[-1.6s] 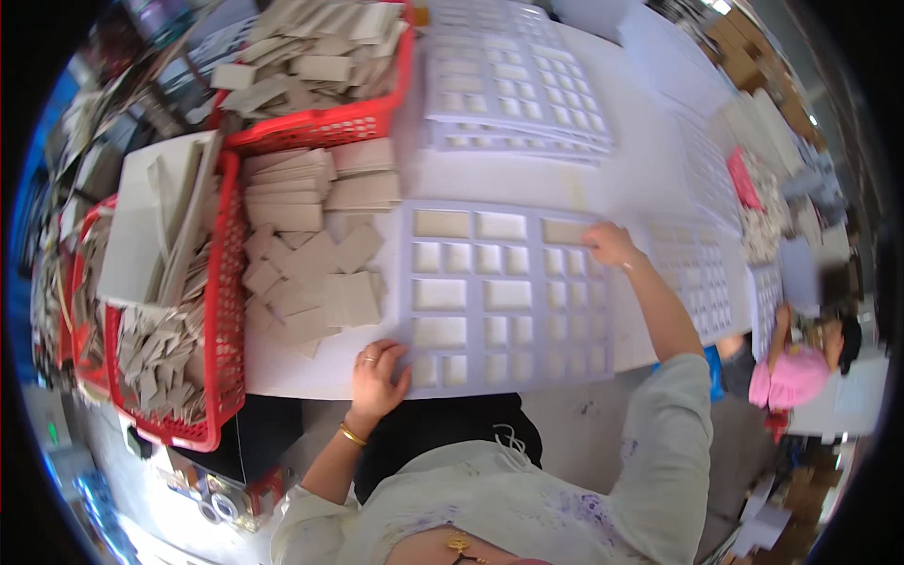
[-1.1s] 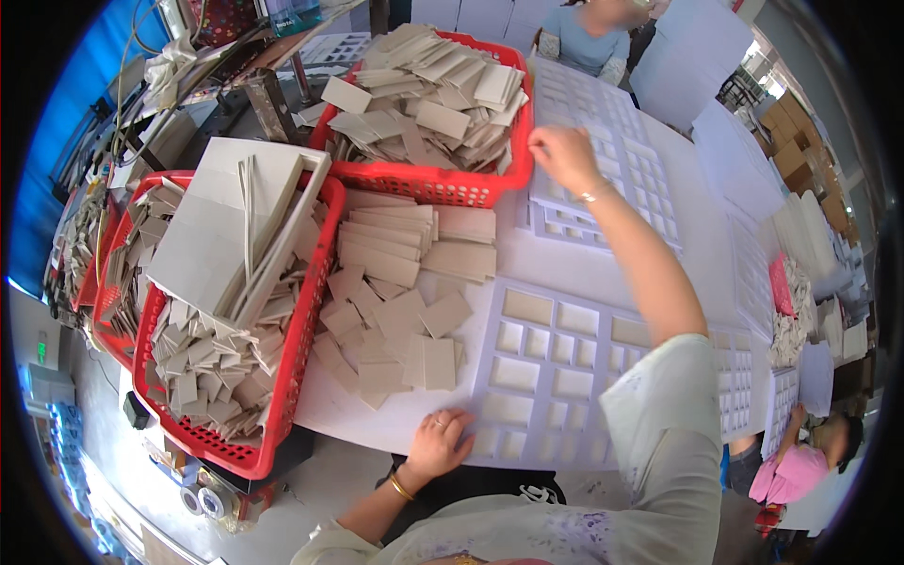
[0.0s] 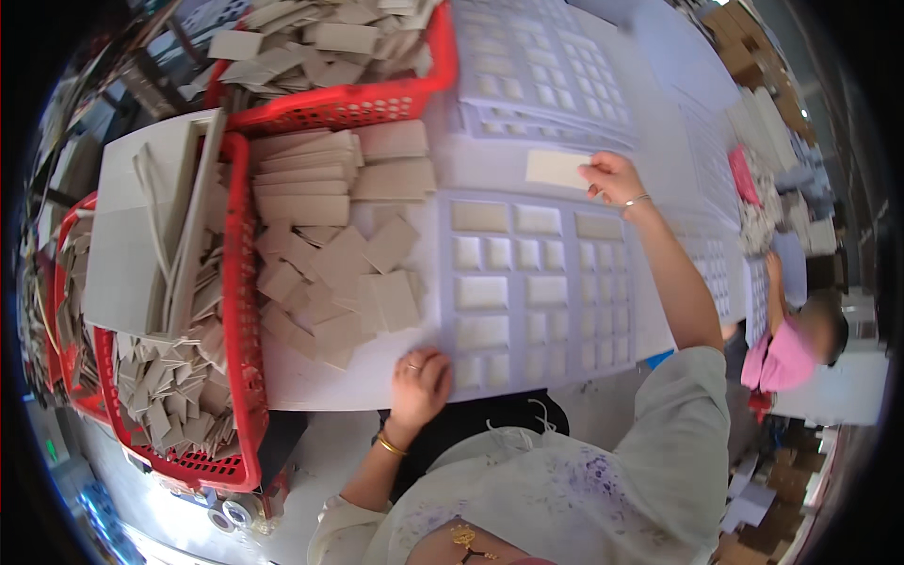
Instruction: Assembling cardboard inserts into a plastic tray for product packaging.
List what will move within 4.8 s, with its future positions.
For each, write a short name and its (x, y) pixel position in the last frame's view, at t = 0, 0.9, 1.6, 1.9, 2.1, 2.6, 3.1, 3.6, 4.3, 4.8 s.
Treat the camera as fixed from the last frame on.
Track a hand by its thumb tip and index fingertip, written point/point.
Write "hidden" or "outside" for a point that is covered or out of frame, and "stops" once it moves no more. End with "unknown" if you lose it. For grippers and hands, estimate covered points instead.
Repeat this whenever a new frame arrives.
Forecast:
rectangular cardboard insert: (558, 169) (539, 225) stops
small cardboard insert: hidden hidden hidden hidden hidden hidden (204, 424) (193, 430) (442, 279) (463, 255)
small cardboard insert: hidden hidden hidden hidden hidden hidden hidden (206, 396) (518, 245) (515, 252)
left hand: (447, 372)/(445, 362) (440, 369)/(440, 359) (440, 370)/(440, 360) (440, 369)/(440, 359) (444, 368)/(442, 357) (384, 393)/(383, 391) (221, 427)/(194, 418) (192, 422)/(186, 423) (424, 284)/(417, 272) (456, 242)/(455, 236)
right hand: (580, 170)/(583, 170) (548, 219)/(551, 219) (555, 225)/(551, 224) (558, 231)/(551, 234) (561, 232)/(554, 234) (462, 219)/(449, 210) (223, 358)/(229, 356) (240, 359)/(236, 351) (523, 245)/(522, 232) (517, 242)/(506, 236)

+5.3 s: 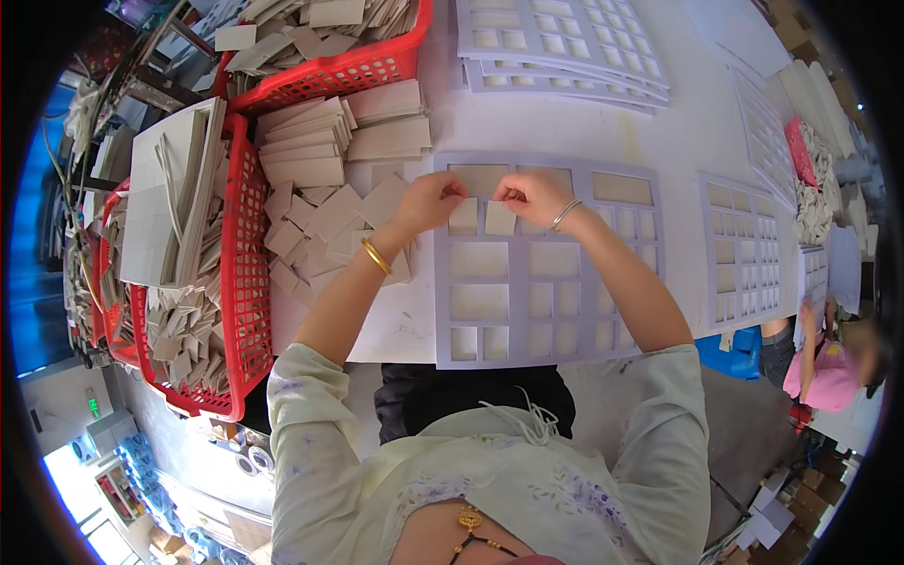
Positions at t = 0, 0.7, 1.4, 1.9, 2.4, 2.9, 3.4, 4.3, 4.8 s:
small cardboard insert: hidden hidden hidden hidden hidden hidden (310, 322) (526, 221) (530, 221)
left hand: (457, 197)/(460, 193) (456, 204)/(459, 199) (449, 214)/(459, 212) (351, 310)/(357, 297) (191, 318)/(184, 309) (179, 321)/(175, 314) (304, 328)/(294, 311) (514, 209)/(516, 198) (518, 208)/(524, 202)
right hand: (508, 202)/(501, 198) (505, 217)/(501, 206) (504, 216)/(501, 210) (491, 228)/(479, 224) (487, 234)/(479, 228) (483, 263)/(472, 256) (416, 312)/(408, 281) (585, 213)/(588, 193) (564, 208)/(560, 202)

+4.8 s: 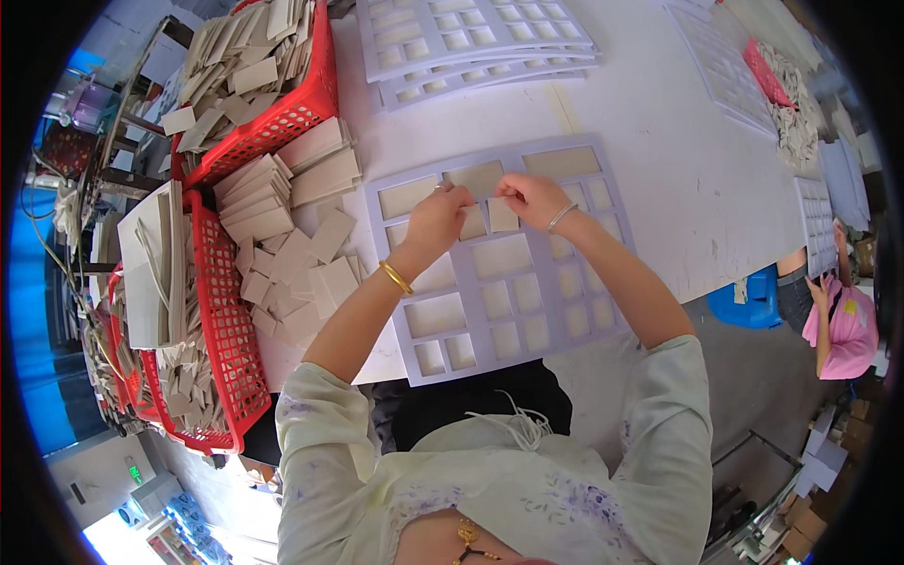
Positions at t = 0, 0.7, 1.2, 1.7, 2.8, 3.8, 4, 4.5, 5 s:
medium cardboard insert: hidden hidden hidden (333, 286) (320, 286) (434, 295) (437, 298) stops
medium cardboard insert: (339, 284) (339, 284) (339, 284) (339, 284) (345, 291) (458, 246) (448, 246) (433, 258) (426, 261)
left hand: (461, 211)/(466, 204) (393, 315)/(401, 306) (430, 381)/(406, 348) (426, 362)/(404, 334) (318, 304)/(311, 307) (412, 280)/(414, 275) (413, 288)/(415, 280) (417, 323)/(420, 313) (430, 322)/(430, 302)
right hand: (509, 199)/(503, 195) (509, 211)/(505, 205) (523, 195)/(518, 196) (530, 206)/(520, 200) (372, 268)/(361, 249) (487, 248)/(490, 220) (475, 246)/(477, 222) (459, 250)/(457, 232) (473, 254)/(452, 248)

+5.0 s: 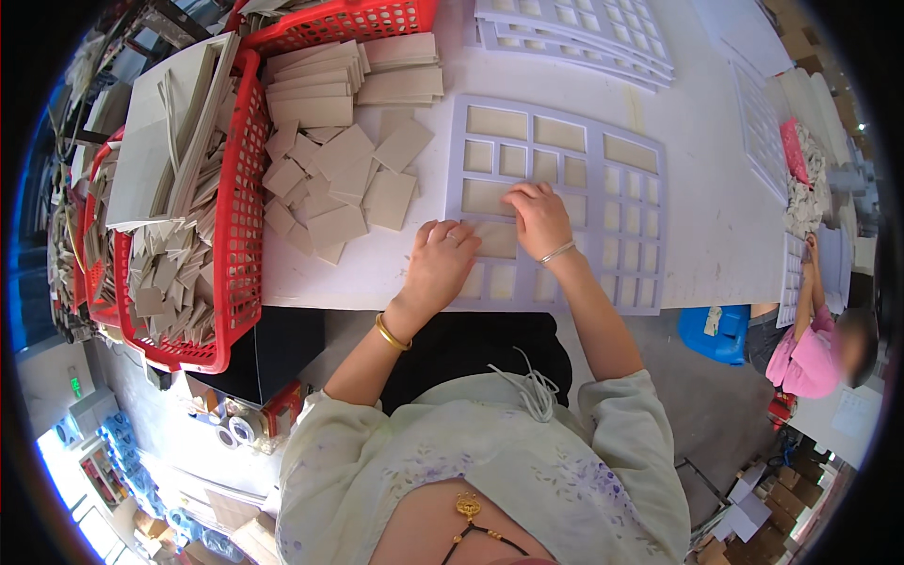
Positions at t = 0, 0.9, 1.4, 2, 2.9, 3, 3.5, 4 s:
left hand: (470, 260)/(478, 239) (476, 249)/(479, 234) (451, 244)/(462, 225) (443, 246)/(454, 227) (304, 238)/(283, 226) (301, 237)/(282, 222) (295, 243)/(287, 224) (312, 265)/(305, 256)
right hand: (527, 206)/(511, 194) (530, 211)/(516, 198) (524, 240)/(514, 233) (522, 227)/(509, 214) (499, 214)/(488, 203) (452, 209)/(442, 195) (324, 250)/(321, 236) (397, 210)/(396, 206)

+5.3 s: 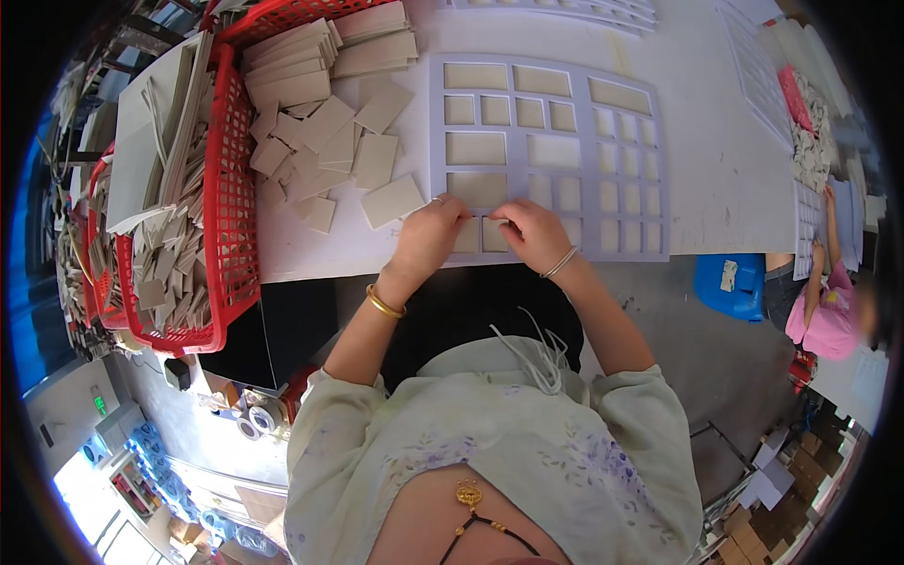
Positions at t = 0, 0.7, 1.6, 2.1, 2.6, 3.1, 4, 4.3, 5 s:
white compartment tray: (551, 157) (551, 157) (563, 163) (582, 154) (626, 163) (749, 206) (766, 200) stops
stack of white compartment trays: (558, 11) (558, 11) (558, 11) (558, 11) (558, 11) (558, 11) outside outside (554, 132)
small cardboard insert: (466, 234) (464, 237) (508, 246) (508, 246) (508, 246) hidden hidden hidden hidden
small cardboard insert: (496, 234) (494, 235) (535, 241) (535, 241) (535, 241) hidden hidden hidden hidden
left hand: (459, 216)/(460, 213) (452, 236)/(460, 227) (459, 269)/(448, 234) (474, 255)/(467, 216) (510, 264)/(508, 220) (481, 108)/(466, 70) (460, 36)/(438, 12) (493, 102)/(466, 73) (460, 280)/(443, 245)
right hand: (504, 224)/(497, 216) (506, 243)/(497, 230) (680, 254)/(668, 252) (693, 241)/(701, 247) (722, 237)/(719, 236) (800, 237)/(811, 256) (629, 52)/(652, 50) (662, 103)/(680, 104) (664, 260)/(681, 251)

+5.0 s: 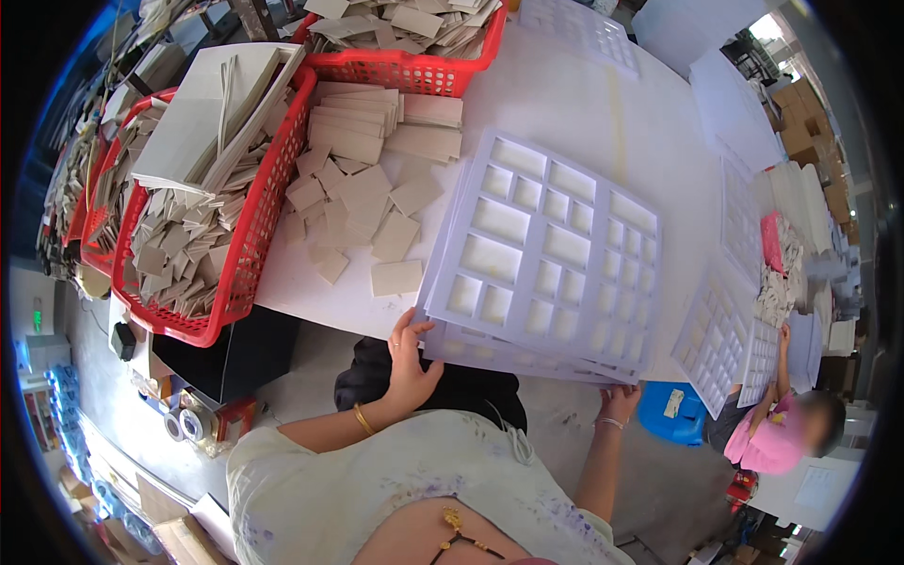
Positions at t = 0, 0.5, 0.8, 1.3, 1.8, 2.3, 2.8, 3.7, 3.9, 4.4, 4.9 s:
stack of white compartment trays: (551, 257) (548, 267) (543, 266) (522, 260) (514, 255) (549, 255) (559, 272) (546, 259) (517, 241) stops
long cardboard insert: (424, 141) (424, 141) (424, 141) (424, 141) (426, 135) (611, 170) (630, 224) (622, 220) (630, 221) stops
left hand: (435, 360)/(430, 326) (414, 366)/(412, 333) (400, 345)/(395, 312) (415, 329)/(417, 307) (406, 322)/(413, 307) (414, 326)/(418, 304) (411, 324)/(416, 298) (406, 318)/(407, 293) (380, 259)/(381, 232) (336, 44)/(332, 21) (342, 51)/(337, 38)
right hand: (614, 380)/(632, 374) (604, 403)/(618, 386) (669, 324)/(682, 302) (468, 164)/(470, 140) (462, 163)/(466, 130) (630, 209)/(641, 179) (648, 250)/(649, 225) (637, 221)/(630, 207) (609, 166)/(601, 154) (389, 55)/(389, 45) (370, 43)/(376, 29)

